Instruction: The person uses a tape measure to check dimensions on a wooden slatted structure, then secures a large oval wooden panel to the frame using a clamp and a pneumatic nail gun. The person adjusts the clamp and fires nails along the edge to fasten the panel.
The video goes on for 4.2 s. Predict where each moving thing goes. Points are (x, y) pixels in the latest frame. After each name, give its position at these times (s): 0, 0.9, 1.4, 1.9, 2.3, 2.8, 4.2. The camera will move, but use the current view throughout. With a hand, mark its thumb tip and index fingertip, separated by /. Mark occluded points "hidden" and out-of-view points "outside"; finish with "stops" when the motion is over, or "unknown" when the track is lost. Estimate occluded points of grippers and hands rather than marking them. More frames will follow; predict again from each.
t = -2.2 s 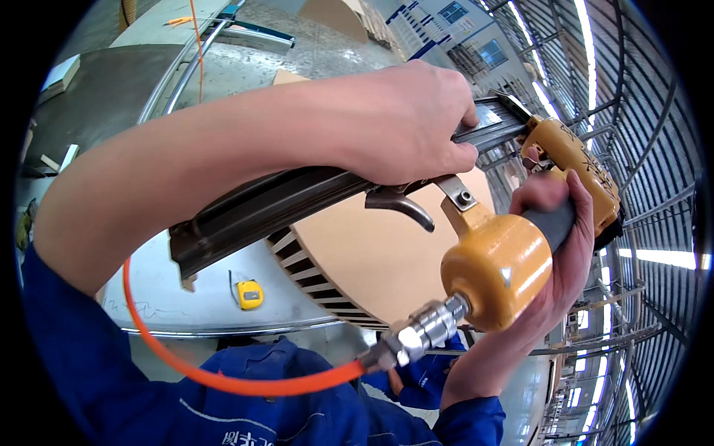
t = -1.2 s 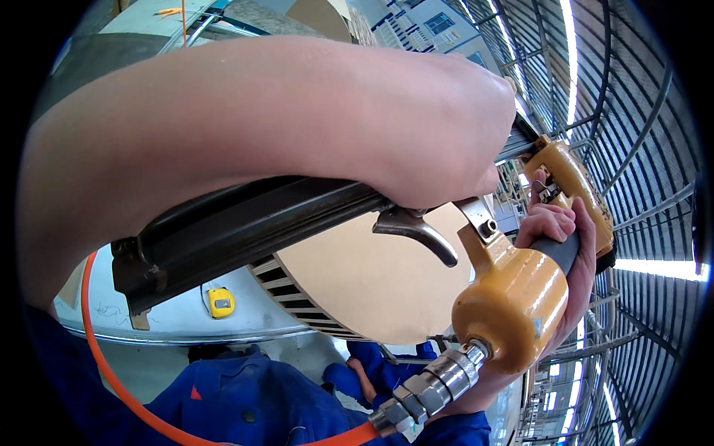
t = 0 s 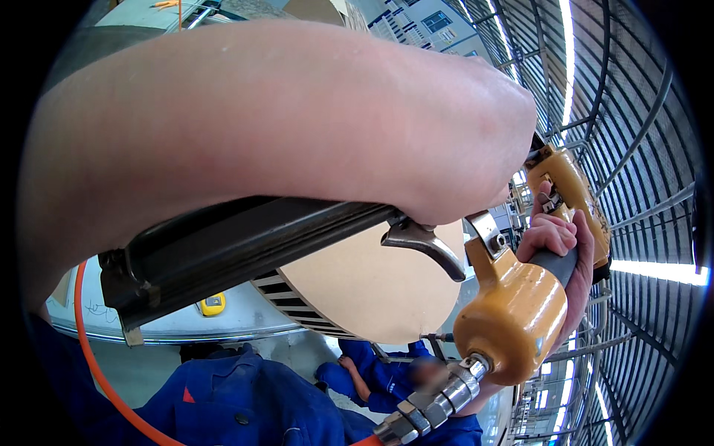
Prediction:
yellow pneumatic nail gun: (541, 217) (494, 243) (382, 289) (373, 307) (371, 308) stops
silver strip of nails: hidden (464, 169) (371, 259) (355, 273) (347, 277) (355, 270) (359, 276)
left hand: (529, 187)/(500, 136) (427, 219)/(434, 181) (353, 269)/(391, 242) (335, 294)/(379, 268) (351, 283)/(369, 269) (369, 263)/(374, 257) (332, 287)/(369, 278)
right hand: (585, 212)/(548, 184) (524, 251)/(498, 215) (396, 309)/(381, 277) (378, 321)/(363, 289) stops

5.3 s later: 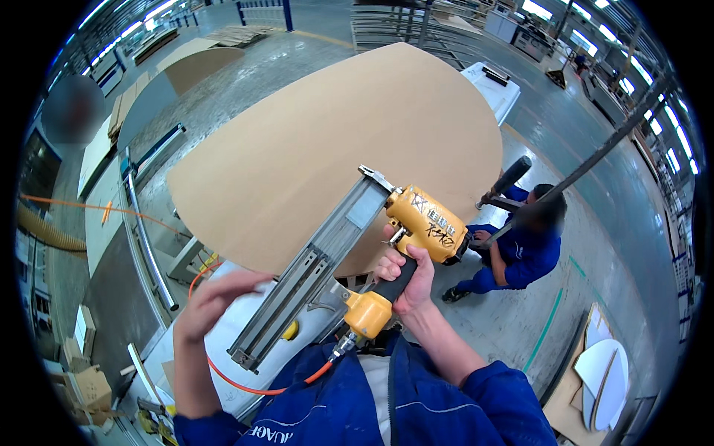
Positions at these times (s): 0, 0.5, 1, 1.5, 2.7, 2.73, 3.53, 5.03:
yellow pneumatic nail gun: (396, 240) (396, 240) (395, 237) (387, 212) (481, 167) stops
left hand: (230, 302)/(268, 274) (207, 274)/(240, 264) (278, 234)/(267, 216) (389, 254)/(378, 221) (486, 184)/(476, 188) (486, 184)/(476, 188) (490, 185)/(481, 188) (492, 187)/(478, 189)
right hand: (410, 244)/(388, 225) (409, 243)/(386, 222) (398, 244)/(374, 224) (404, 286)/(396, 232) (534, 187)/(528, 194) stops

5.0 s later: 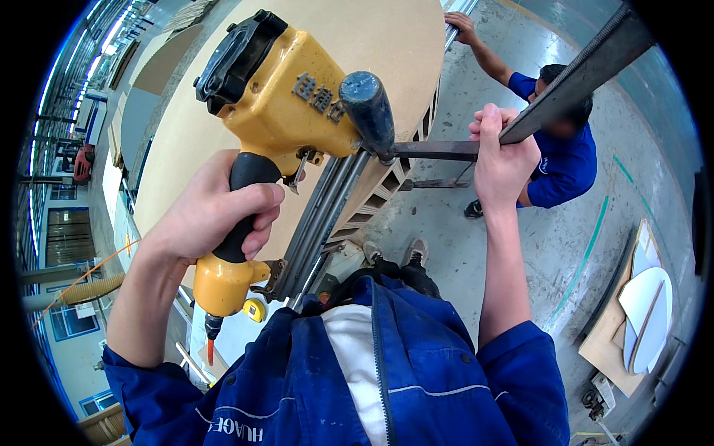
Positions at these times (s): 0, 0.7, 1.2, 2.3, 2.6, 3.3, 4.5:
yellow pneumatic nail gun: (273, 154) (257, 154) (245, 164) (255, 147) (254, 149) (93, 274) (74, 279)
left hand: (283, 194)/(285, 190) (266, 192)/(255, 199) (257, 199)/(244, 211) (267, 181)/(251, 194) (260, 184)/(246, 196) (97, 264)/(100, 272) (76, 279)/(83, 280)
right hand: (485, 106)/(479, 120) (488, 106)/(480, 116) (496, 104)/(487, 114) (496, 110)/(487, 118) (495, 110)/(486, 121) (492, 118)/(483, 131) (492, 123)/(483, 130)

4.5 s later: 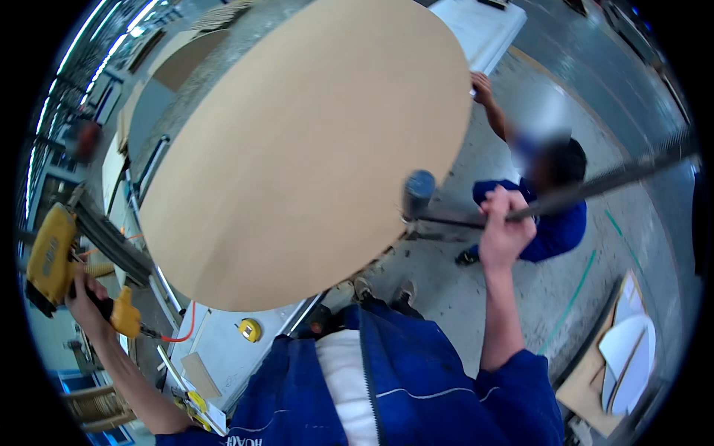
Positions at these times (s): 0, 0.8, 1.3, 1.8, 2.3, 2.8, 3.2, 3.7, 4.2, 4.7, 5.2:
yellow pneumatic nail gun: (76, 265) (293, 203) (312, 199) (314, 200) (313, 199) (313, 201) (290, 197) (300, 211) (309, 210) (278, 208) (239, 212)
left hand: (78, 267)/(85, 269) (302, 224)/(285, 225) (323, 223)/(308, 225) (326, 224)/(314, 223) (324, 225)/(311, 223) (323, 228)/(310, 224) (308, 220)/(292, 219) (314, 236)/(307, 228) (323, 234)/(321, 222) (289, 227)/(278, 223) (218, 237)/(214, 210)

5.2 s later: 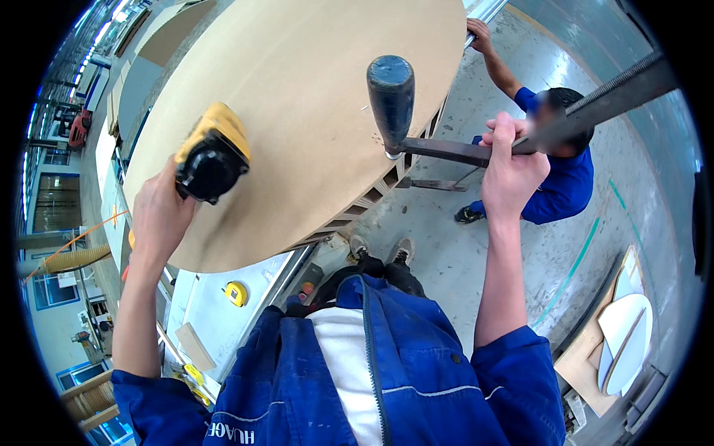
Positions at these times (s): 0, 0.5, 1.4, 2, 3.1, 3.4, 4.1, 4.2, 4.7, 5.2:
yellow pneumatic nail gun: (206, 162) (221, 155) (238, 156) stops
left hand: (187, 192)/(182, 164) (209, 182)/(206, 137) (323, 172)/(326, 160) (332, 133)/(336, 109) (276, 121)/(273, 93) (271, 123)/(271, 89) (324, 138)/(328, 101) (325, 135)/(330, 101) (334, 135)/(335, 108) (361, 169)/(333, 132)
right hand: (502, 115)/(493, 127) (514, 124)/(500, 135) (484, 115)/(485, 115) (393, 168)/(399, 158) (354, 202)/(367, 180) (348, 197)/(348, 191) (349, 195)/(341, 182) (345, 193)/(336, 171) (339, 182)/(325, 160) (346, 179)/(331, 169)

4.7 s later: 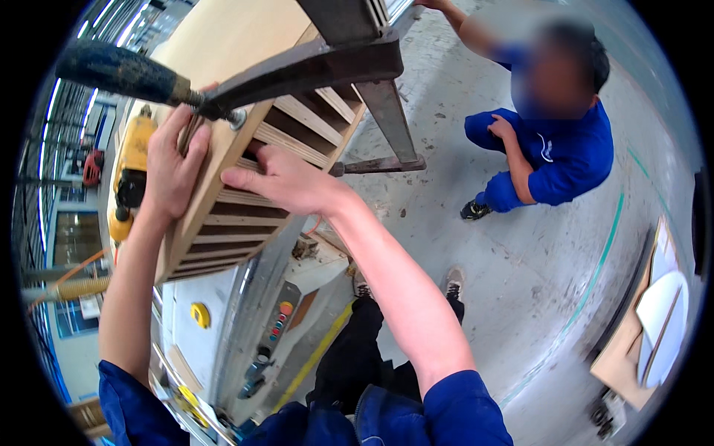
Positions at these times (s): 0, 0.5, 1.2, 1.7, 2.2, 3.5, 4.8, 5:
yellow pneumatic nail gun: (132, 173) (132, 173) (132, 173) (132, 173) (132, 173) (136, 168) (147, 69) (149, 59)
left hand: (204, 126)/(208, 97) (229, 156)/(202, 123) (276, 110)/(231, 127) (257, 123)/(230, 118) (255, 130)/(227, 118) (140, 199)/(136, 155) (135, 97)/(140, 77) (145, 82)/(150, 66)
right hand: (222, 179)/(230, 159) (222, 173)/(231, 168) (426, 52)/(404, 27) (301, 102)/(275, 85) (306, 117)/(275, 96) outside (232, 247)/(213, 189) (245, 198)/(244, 164)

